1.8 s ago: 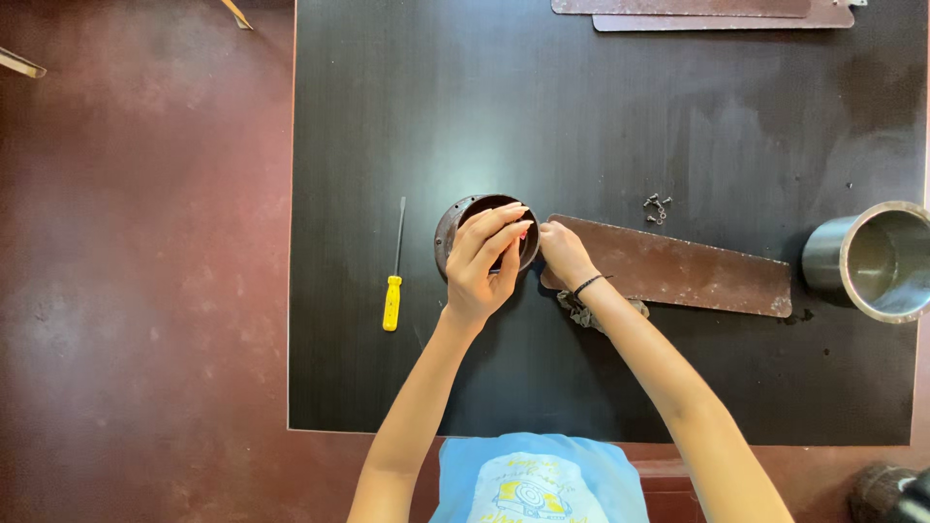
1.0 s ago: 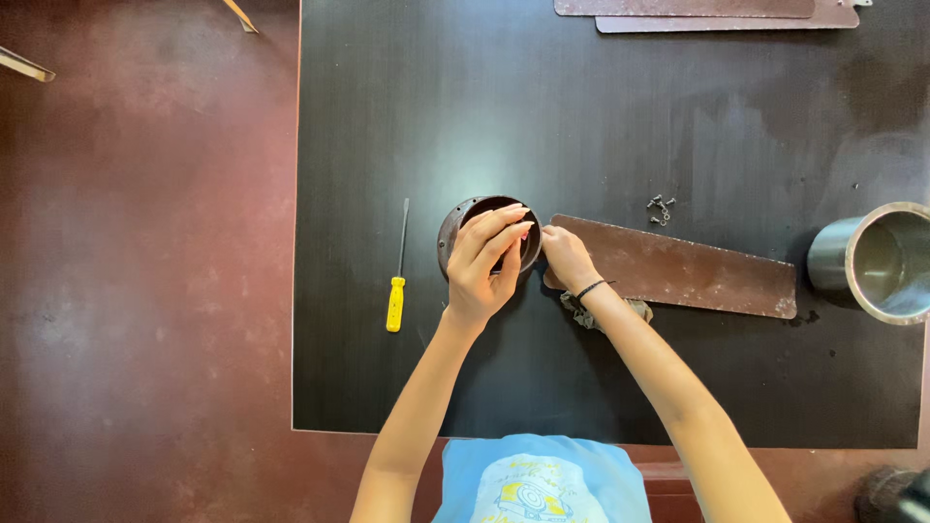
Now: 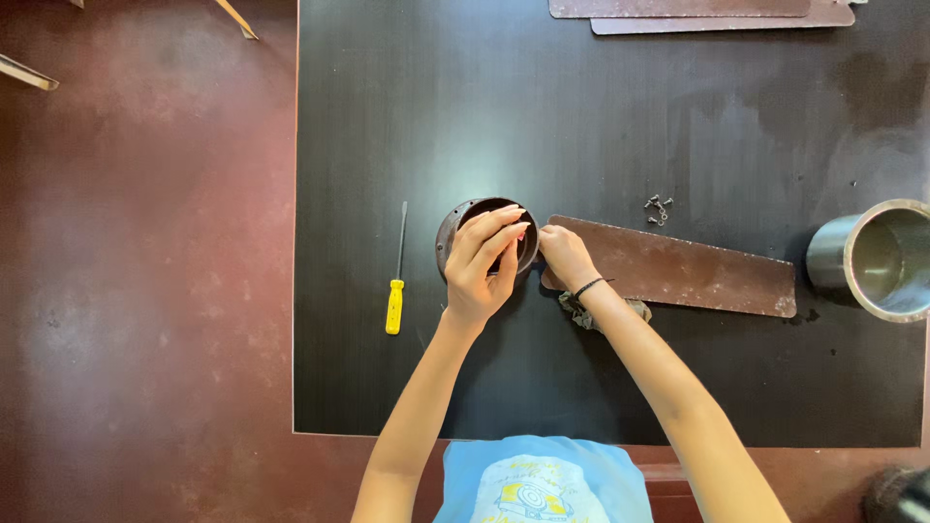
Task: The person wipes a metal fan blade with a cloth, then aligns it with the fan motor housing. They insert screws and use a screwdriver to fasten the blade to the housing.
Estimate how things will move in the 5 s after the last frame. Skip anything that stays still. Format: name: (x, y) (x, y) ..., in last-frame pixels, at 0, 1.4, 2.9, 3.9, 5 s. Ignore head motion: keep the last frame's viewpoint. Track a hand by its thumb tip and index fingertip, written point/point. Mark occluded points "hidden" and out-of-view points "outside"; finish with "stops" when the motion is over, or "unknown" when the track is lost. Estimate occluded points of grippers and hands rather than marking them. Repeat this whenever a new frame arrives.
yellow-handled screwdriver: (398, 276) (386, 280) (701, 404) (576, 244) (581, 257)
left hand: (515, 233)/(519, 222) (395, 272)/(397, 265) (583, 303)/(595, 309) (515, 222)/(519, 201) (516, 220)/(522, 201)
right hand: (538, 242)/(538, 242) (401, 285)/(424, 267) (643, 287)/(660, 273) (562, 215)/(579, 199) (544, 224)/(569, 202)

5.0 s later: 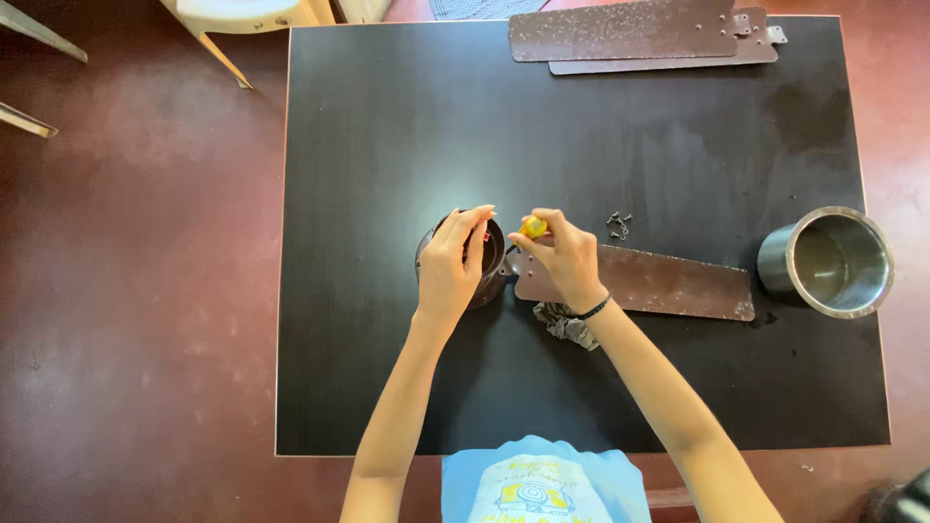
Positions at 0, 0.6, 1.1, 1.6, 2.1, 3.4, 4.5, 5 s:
yellow-handled screwdriver: (526, 235) (526, 247) (526, 250) (526, 251) (536, 244) (582, 216) (557, 210) (544, 208)
right hand: (513, 237)/(534, 217) (513, 250)/(516, 232) (521, 253)/(519, 235) (525, 253)/(521, 231) (518, 235)/(543, 210) (620, 188)/(640, 191) (566, 212)/(573, 213) (507, 266)/(506, 260)

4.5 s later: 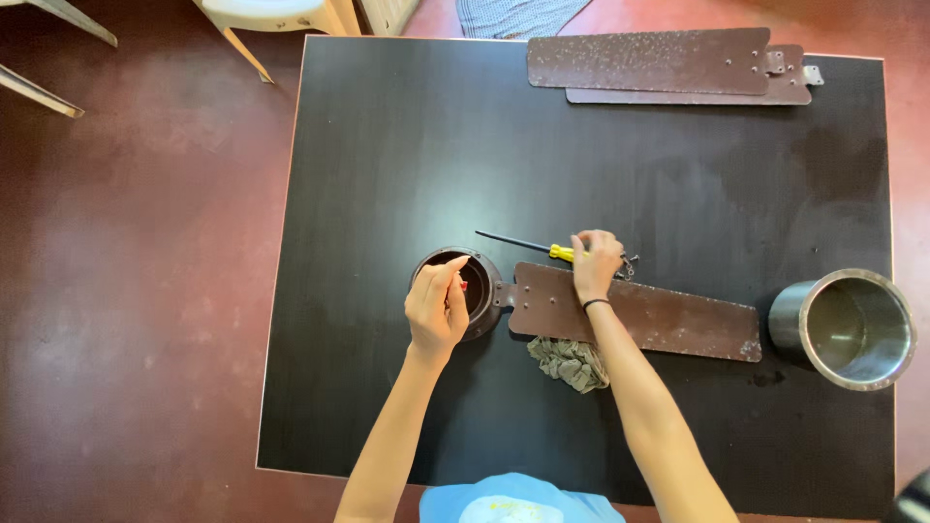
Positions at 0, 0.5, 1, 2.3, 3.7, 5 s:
right hand: (565, 242)/(573, 244) (499, 294)/(498, 288) (498, 293)/(499, 285) (503, 300)/(502, 295) (505, 307)/(496, 291) (513, 327)/(504, 315)

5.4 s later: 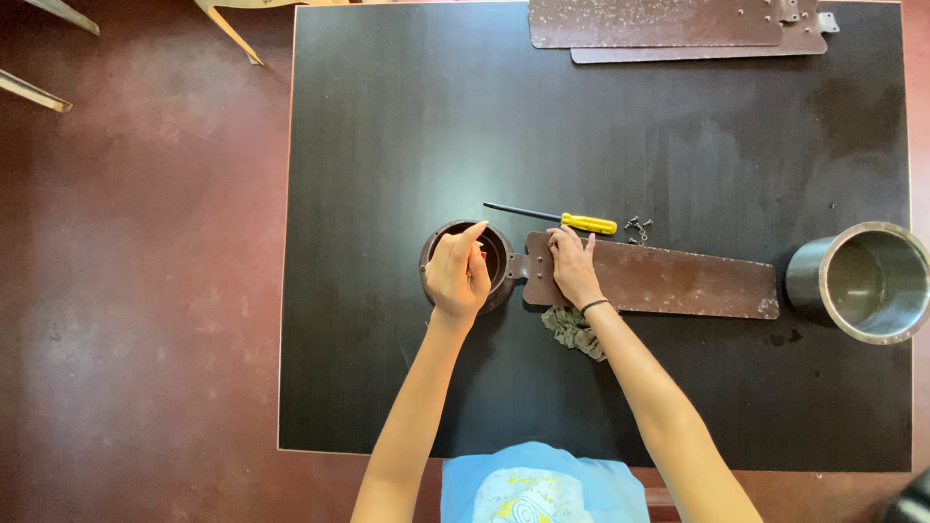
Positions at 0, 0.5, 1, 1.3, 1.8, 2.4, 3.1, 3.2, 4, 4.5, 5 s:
right hand: (554, 247)/(551, 240) (551, 250)/(549, 242) (550, 249)/(548, 241) (550, 248)/(548, 241) (549, 247)/(547, 238) (550, 245)/(546, 238) (549, 245)/(546, 238) (549, 245)/(546, 237) (530, 276)/(517, 261) (524, 260)/(524, 247) (517, 260)/(513, 252)

